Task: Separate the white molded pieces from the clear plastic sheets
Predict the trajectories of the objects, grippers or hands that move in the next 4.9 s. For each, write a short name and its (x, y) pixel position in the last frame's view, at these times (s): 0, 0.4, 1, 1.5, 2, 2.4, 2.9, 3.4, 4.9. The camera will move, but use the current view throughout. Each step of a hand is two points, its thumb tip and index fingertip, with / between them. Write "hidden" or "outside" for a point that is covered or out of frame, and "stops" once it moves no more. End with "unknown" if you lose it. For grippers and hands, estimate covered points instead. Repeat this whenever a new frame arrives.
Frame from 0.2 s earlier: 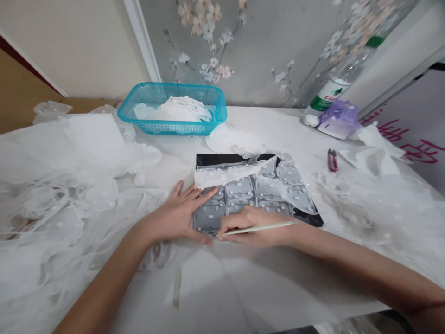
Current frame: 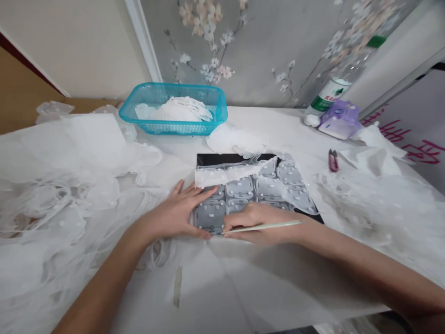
pale green tweezers: (260, 227) (258, 215) (249, 219) (247, 228) (254, 226) (254, 216) (256, 217) (253, 208) (233, 203)
left hand: (214, 239)/(217, 188) (211, 233)/(221, 198) stops
right hand: (230, 238)/(232, 240) (226, 229)/(230, 232) (216, 235)/(222, 236) (217, 237)/(224, 242) (228, 237)/(240, 239) (227, 234)/(238, 238) (227, 234)/(234, 239) (226, 230)/(237, 234) (216, 228)/(229, 225)

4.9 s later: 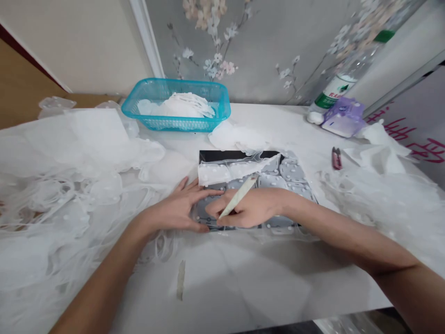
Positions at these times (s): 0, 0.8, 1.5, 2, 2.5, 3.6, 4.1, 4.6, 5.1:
pale green tweezers: (236, 199) (243, 199) (298, 236) (276, 221) (295, 213) (283, 215) (287, 229) (282, 223) (287, 228)
left hand: (211, 232)/(223, 193) (211, 231)/(222, 194) (233, 223)/(236, 193) (235, 225)/(236, 193) (234, 220)/(236, 192) unknown
right hand: (220, 223)/(233, 220) (225, 224)/(239, 223) (253, 233)/(258, 239) (257, 229)/(272, 232) (259, 226)/(265, 232) (248, 225)/(260, 230) (254, 229)/(267, 234) (247, 228)/(257, 233) (249, 231)/(257, 237)

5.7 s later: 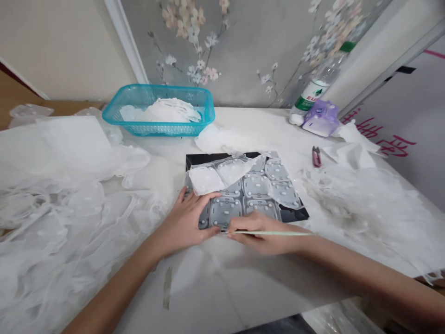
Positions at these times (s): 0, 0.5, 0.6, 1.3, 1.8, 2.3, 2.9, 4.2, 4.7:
pale green tweezers: (270, 233) (278, 225) (278, 224) (277, 214) (277, 213) (279, 223) (278, 211) (284, 219) (298, 198)
right hand: (236, 235)/(243, 242) (240, 232)/(246, 239) (242, 233)/(247, 240) (241, 226)/(247, 231) (241, 227)/(251, 231) (243, 228)/(253, 234) (246, 229)/(258, 234) (249, 228)/(262, 234) (259, 205)/(257, 210)

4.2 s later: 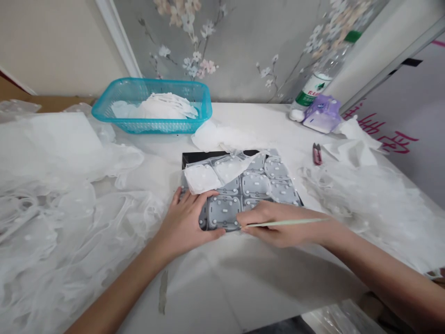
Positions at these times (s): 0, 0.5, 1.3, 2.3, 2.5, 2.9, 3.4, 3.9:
pale green tweezers: (284, 223) (299, 201) (254, 161) (313, 211) (303, 212) (300, 218) (302, 229) (313, 262)
clear sheet of molded pieces: (241, 190) (240, 191) (234, 189) (230, 181) stops
white backing paper: (218, 172) (218, 172) (226, 138) (232, 136) stops
left hand: (222, 229)/(217, 196) (222, 228)/(217, 196) (220, 216)/(225, 191) (233, 244)/(248, 217) (233, 246)/(248, 219) stops
right hand: (247, 232)/(261, 238) (257, 208)/(255, 212) (251, 155)/(246, 144) (263, 198)/(273, 205) (257, 205)/(273, 216) (252, 214)/(266, 222) (255, 221)/(265, 227) (253, 244)/(266, 237)

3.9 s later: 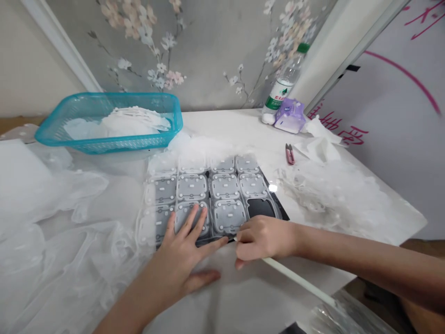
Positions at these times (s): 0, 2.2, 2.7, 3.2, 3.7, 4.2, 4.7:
pale green tweezers: (293, 276) (267, 187) (270, 193) (278, 201) (278, 203) (269, 164) (267, 153)
right hand: (234, 267)/(248, 254) (235, 206)/(243, 217) (233, 218)/(242, 227) (243, 227)/(251, 229) (243, 224)/(250, 231) (253, 177)/(262, 200) (256, 166)/(267, 176)

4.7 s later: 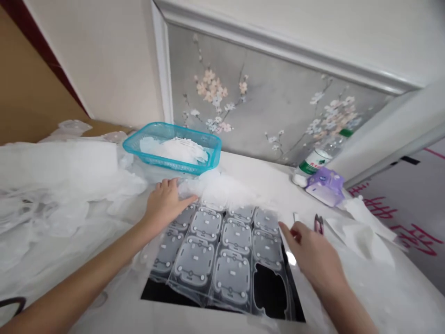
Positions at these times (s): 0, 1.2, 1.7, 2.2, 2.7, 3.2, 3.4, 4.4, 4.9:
pale green tweezers: (296, 219) (280, 247) stops
clear sheet of molded pieces: (219, 245) (217, 264) (217, 261) (220, 257) (217, 260) stops
white backing paper: (222, 192) (226, 194) (241, 183) (259, 151) (217, 193) stops
left hand: (195, 197)/(179, 183) (186, 226)/(194, 222) (186, 238)/(194, 241) (174, 210)/(187, 208) (178, 217)/(185, 209) (175, 236)/(177, 232) (170, 242)/(178, 233) (175, 244)/(181, 238) (178, 245)/(185, 240)
right hand: (281, 226)/(291, 242) (232, 171)/(230, 174) (267, 159)/(265, 164) (260, 168)/(258, 168) (199, 208)/(196, 200) (183, 228)/(176, 219) (180, 231)/(174, 221) (184, 225)/(177, 225) (189, 220)/(184, 226)

